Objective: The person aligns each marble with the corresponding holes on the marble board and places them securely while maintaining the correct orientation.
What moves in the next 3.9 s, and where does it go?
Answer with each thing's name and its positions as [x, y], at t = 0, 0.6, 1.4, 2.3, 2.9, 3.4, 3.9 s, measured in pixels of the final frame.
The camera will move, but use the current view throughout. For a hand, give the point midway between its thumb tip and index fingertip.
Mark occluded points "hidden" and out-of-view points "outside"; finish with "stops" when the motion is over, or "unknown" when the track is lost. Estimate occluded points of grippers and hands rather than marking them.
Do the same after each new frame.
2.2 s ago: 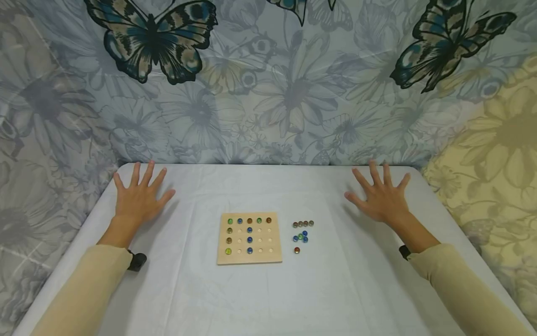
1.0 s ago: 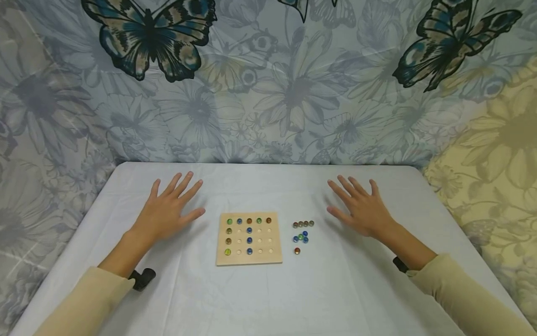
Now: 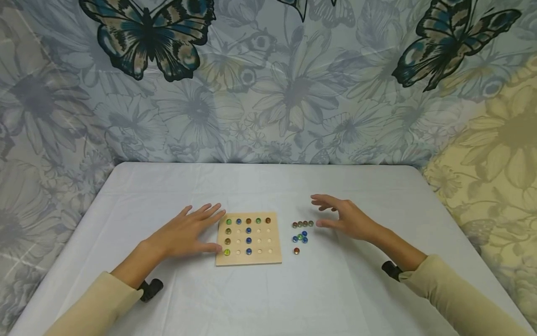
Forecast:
clear olive glass marble: [310, 223] [310, 223] [310, 223] [309, 222] [293, 221] [279, 224] [271, 228]
right hand: [321, 211] [318, 218] [317, 219] [315, 220] [298, 219] [285, 222] [275, 226]

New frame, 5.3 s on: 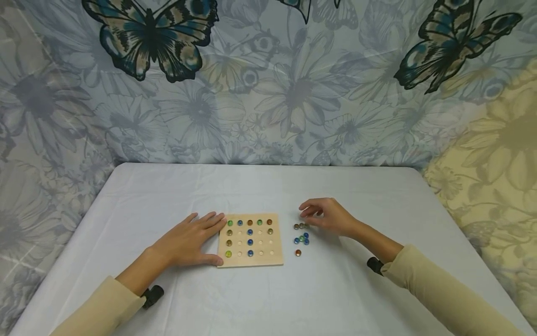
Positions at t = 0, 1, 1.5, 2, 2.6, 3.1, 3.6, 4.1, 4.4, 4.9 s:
olive amber glass marble: [306, 225] [306, 224] [300, 222] [282, 232] [271, 237] stops
right hand: [309, 217] [312, 224] [305, 222] [287, 228] [277, 237] [274, 239] [288, 223] [304, 220] stops

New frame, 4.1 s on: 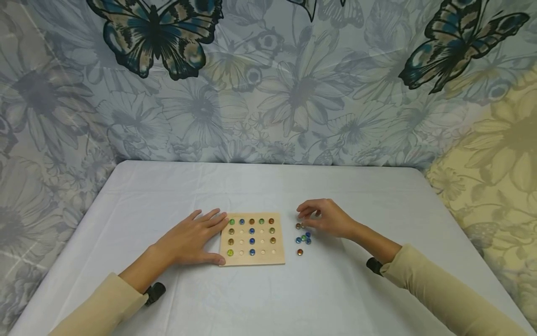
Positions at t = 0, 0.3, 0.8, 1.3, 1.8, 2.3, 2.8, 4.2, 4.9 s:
yellowish glass marble: [303, 225] [303, 225] [303, 224] [302, 221] [291, 228] [280, 241] [274, 249] stops
right hand: [307, 219] [309, 221] [308, 223] [307, 220] [295, 224] [285, 238] [279, 249] [304, 223] [303, 225]

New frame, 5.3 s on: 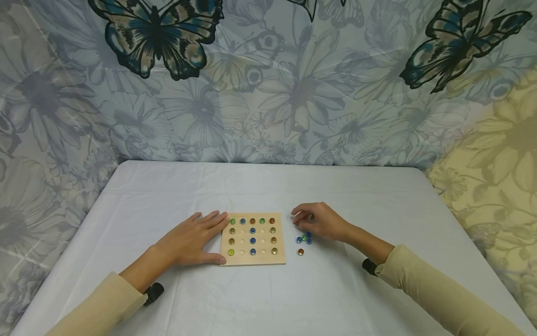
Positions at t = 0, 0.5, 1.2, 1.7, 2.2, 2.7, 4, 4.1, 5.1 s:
reddish brown glass marble: [297, 224] [291, 222] [272, 235] [265, 247] stops
right hand: [302, 223] [296, 222] [278, 234] [269, 247] [268, 247] [282, 231] [313, 233] [313, 234] [307, 231]

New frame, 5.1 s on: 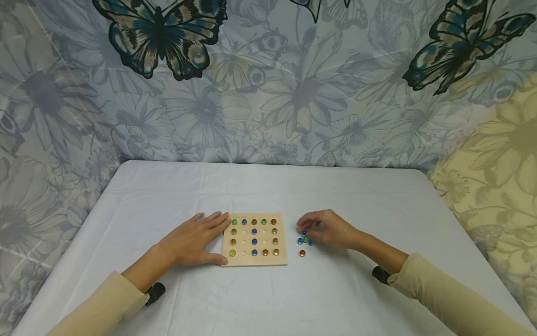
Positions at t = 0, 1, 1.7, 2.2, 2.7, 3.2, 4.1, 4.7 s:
blue glass marble: [304, 232] [275, 232] [265, 239] stops
right hand: [309, 232] [280, 232] [269, 240] [273, 233] [296, 227] [312, 231] [315, 239] [313, 236]

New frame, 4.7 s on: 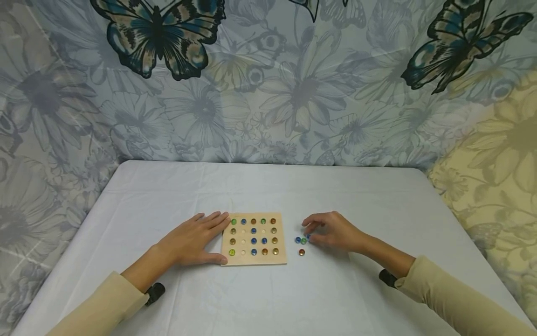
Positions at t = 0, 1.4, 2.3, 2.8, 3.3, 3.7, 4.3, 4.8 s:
blue glass marble: [308, 236] [266, 225] [263, 229] stops
right hand: [312, 235] [271, 226] [266, 229] [278, 221] [298, 231] [306, 237] stops

